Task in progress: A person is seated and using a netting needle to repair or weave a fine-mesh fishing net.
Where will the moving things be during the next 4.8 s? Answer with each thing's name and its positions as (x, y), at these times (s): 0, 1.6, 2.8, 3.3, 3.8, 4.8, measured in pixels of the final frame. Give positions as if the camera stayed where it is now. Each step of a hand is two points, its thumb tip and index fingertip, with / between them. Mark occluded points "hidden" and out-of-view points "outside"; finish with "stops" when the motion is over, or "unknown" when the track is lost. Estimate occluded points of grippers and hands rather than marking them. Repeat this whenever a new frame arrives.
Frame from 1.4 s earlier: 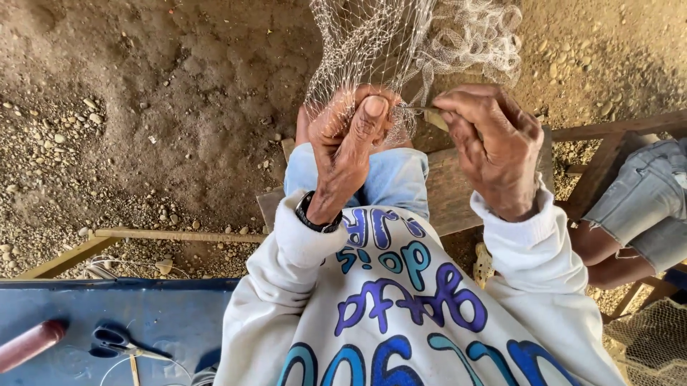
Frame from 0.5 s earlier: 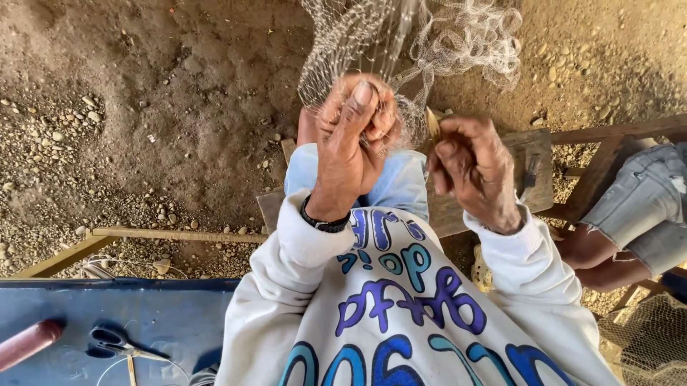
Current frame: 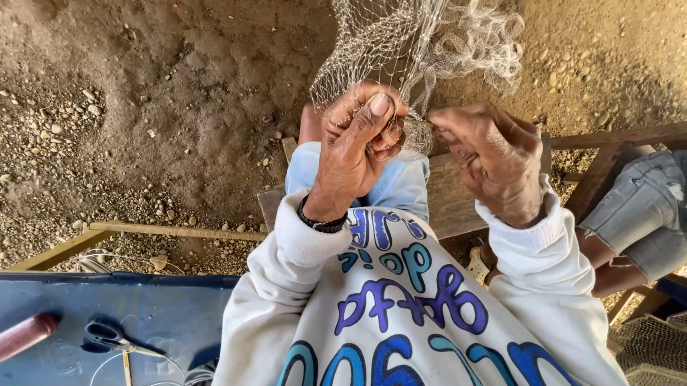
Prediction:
white fine-mesh fishing net: (381, 48) (364, 50) (378, 61) (372, 52) (374, 55) (358, 73)
wooden netting needle: (423, 118) (610, 133) hidden (465, 80) (462, 121) (517, 149)
left hand: (380, 106)/(396, 105) (382, 113)/(392, 96) (407, 123)/(406, 117) (391, 107)/(398, 101) (386, 102)/(390, 93) (368, 120)/(361, 129)
right hand: (470, 146)/(464, 114) (675, 216)/(660, 146) unknown

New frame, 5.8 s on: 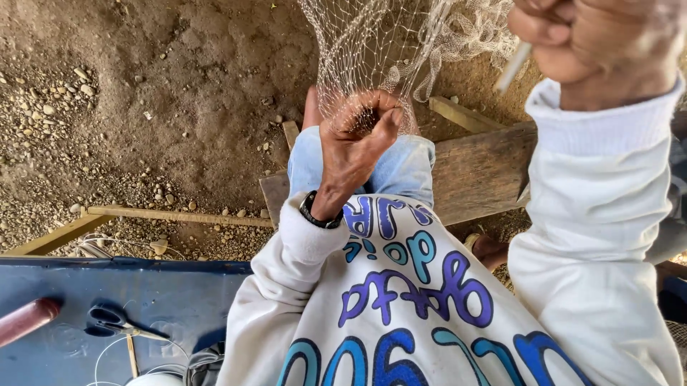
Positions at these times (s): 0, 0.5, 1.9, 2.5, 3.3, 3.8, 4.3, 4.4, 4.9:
white fine-mesh fishing net: (374, 51) (366, 44) (388, 36) (394, 35) (397, 26) (394, 26) outside outside (393, 13)
wooden netting needle: (600, 145) (565, 104) (489, 125) (446, 106) (548, 263) (585, 219) (617, 183) (582, 178) (465, 134)
left hand: (362, 104)/(387, 125) (383, 106)/(383, 98) (374, 127)/(392, 106) (406, 103)/(414, 107) (416, 92)/(418, 79) (399, 89)/(412, 81) (382, 52)/(393, 35) (380, 63)/(388, 44) (400, 92)/(418, 76)

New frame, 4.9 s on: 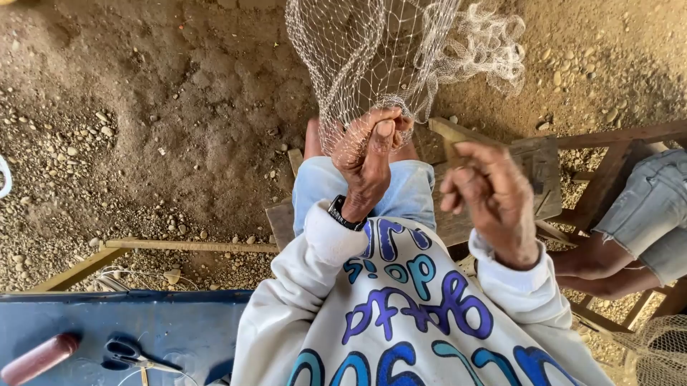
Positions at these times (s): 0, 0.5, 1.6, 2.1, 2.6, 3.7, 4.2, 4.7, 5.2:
white fine-mesh fishing net: (374, 59) (391, 54) (436, 50) (422, 55) (402, 54) (401, 74) (405, 73) (411, 64) (405, 63)
wooden netting needle: (451, 161) (497, 114) (512, 116) (484, 126) (471, 135) (453, 157) (452, 159) (451, 160) (442, 163)
left hand: (385, 127)/(401, 111) (398, 117)/(412, 108) (377, 60)/(387, 55) (393, 172)/(398, 144) (356, 105)/(370, 109) (416, 126)/(398, 119) (417, 118)/(408, 103) (420, 120)/(420, 113) (413, 110)/(416, 103)
right hand: (464, 177)/(460, 151) (459, 122)/(450, 113) (476, 111)/(470, 106) (453, 116)/(445, 117) (437, 128)/(432, 126) (424, 143)/(420, 142) (422, 145)/(418, 145) (420, 148)/(414, 142) (413, 154)/(406, 149)

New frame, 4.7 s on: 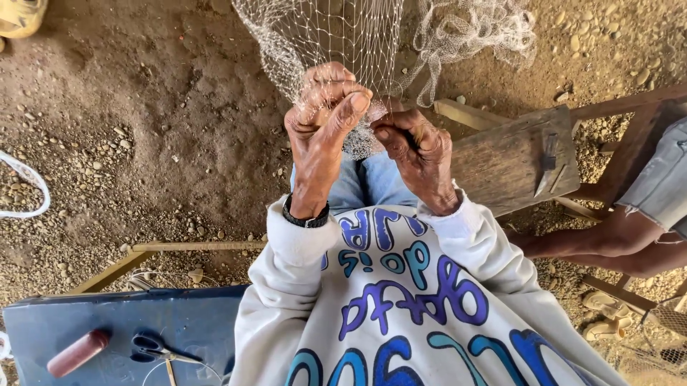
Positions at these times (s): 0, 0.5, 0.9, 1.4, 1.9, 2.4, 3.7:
white fine-mesh fishing net: (352, 45) (345, 45) (346, 49) (336, 59) (333, 63) (335, 67) (313, 81)
wooden netting needle: (414, 140) (406, 144) (409, 144) (397, 152) (391, 155) stops
left hand: (360, 102)/(362, 94) (348, 92)/(356, 84) (335, 92)/(344, 90) (314, 101)/(330, 104) (307, 101)/(325, 108) (340, 117)/(343, 107) (305, 117)/(314, 110)
right hand: (381, 131)/(376, 126) (374, 137)/(369, 133) (379, 135)/(378, 141) (372, 145)/(369, 149) (366, 152)/(366, 156) (355, 158)/(356, 157) (380, 155)/(366, 146)

